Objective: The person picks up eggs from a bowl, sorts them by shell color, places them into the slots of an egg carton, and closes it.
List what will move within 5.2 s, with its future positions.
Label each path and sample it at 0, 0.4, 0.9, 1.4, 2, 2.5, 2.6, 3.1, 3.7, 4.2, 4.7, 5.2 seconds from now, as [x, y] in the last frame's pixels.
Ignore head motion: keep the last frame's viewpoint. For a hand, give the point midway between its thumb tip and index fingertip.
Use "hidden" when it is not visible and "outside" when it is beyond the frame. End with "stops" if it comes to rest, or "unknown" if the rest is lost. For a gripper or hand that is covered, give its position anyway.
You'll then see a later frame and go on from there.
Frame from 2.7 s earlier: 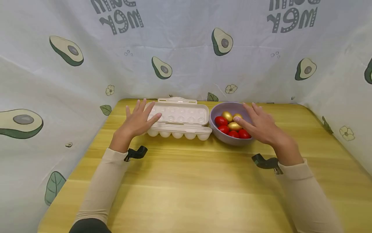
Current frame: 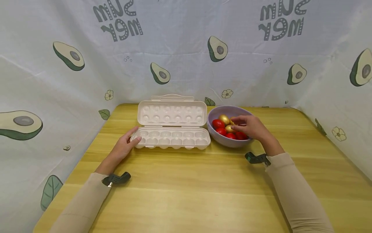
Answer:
gold egg: [230, 128] [230, 128] [230, 128] [228, 127] [228, 126] [227, 124] [227, 123] [228, 118] [223, 114] [219, 115] [215, 116] [207, 118]
right hand: [239, 124] [238, 126] [236, 127] [235, 129] [235, 127] [235, 124] [235, 124] [234, 116] [230, 112] [225, 115] [222, 115] [214, 118]

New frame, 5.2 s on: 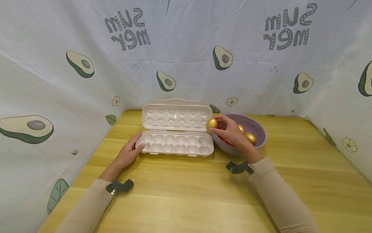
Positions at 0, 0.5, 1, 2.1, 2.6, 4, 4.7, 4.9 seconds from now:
gold egg: [212, 125] [207, 129] [205, 133] [204, 138] stops
right hand: [218, 125] [213, 130] [211, 134] [210, 139] [211, 140] [211, 138] [224, 125] [227, 124]

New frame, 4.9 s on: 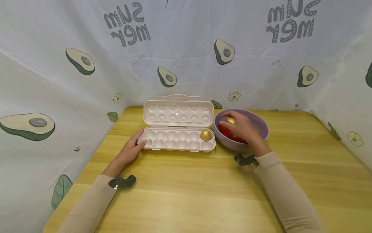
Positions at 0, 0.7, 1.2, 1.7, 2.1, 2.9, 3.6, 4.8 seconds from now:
right hand: [229, 119] [239, 117] [244, 117] [245, 119] [245, 122] [245, 125] stops

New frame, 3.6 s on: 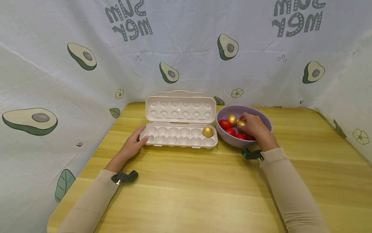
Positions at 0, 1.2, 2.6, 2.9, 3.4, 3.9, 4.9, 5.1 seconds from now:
gold egg: [241, 124] [242, 123] [243, 116] [244, 114] [244, 110] [240, 106] [226, 106] [222, 107]
right hand: [246, 125] [247, 123] [249, 113] [250, 112] [250, 108] [247, 104] [232, 105] [228, 106]

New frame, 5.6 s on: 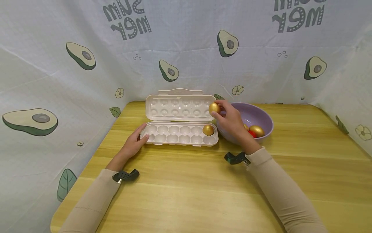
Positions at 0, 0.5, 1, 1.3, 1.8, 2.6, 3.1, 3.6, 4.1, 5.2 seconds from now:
gold egg: [214, 109] [209, 112] [205, 114] [202, 116] [200, 119] [199, 120] [198, 122] [197, 124] [197, 127] [196, 129]
right hand: [220, 107] [215, 111] [212, 113] [209, 116] [206, 118] [204, 121] [204, 122] [203, 124] [202, 127] [203, 128]

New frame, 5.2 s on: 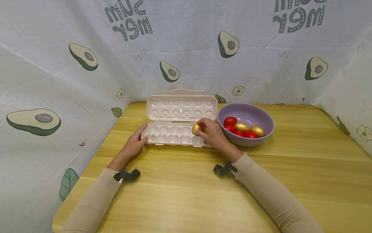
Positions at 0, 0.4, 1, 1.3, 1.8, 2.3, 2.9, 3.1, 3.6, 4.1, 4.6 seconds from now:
right hand: [204, 128] [205, 126] [207, 120] [211, 116] [225, 108] [236, 107] [241, 112] [240, 115] [242, 118] [244, 123] [244, 126]

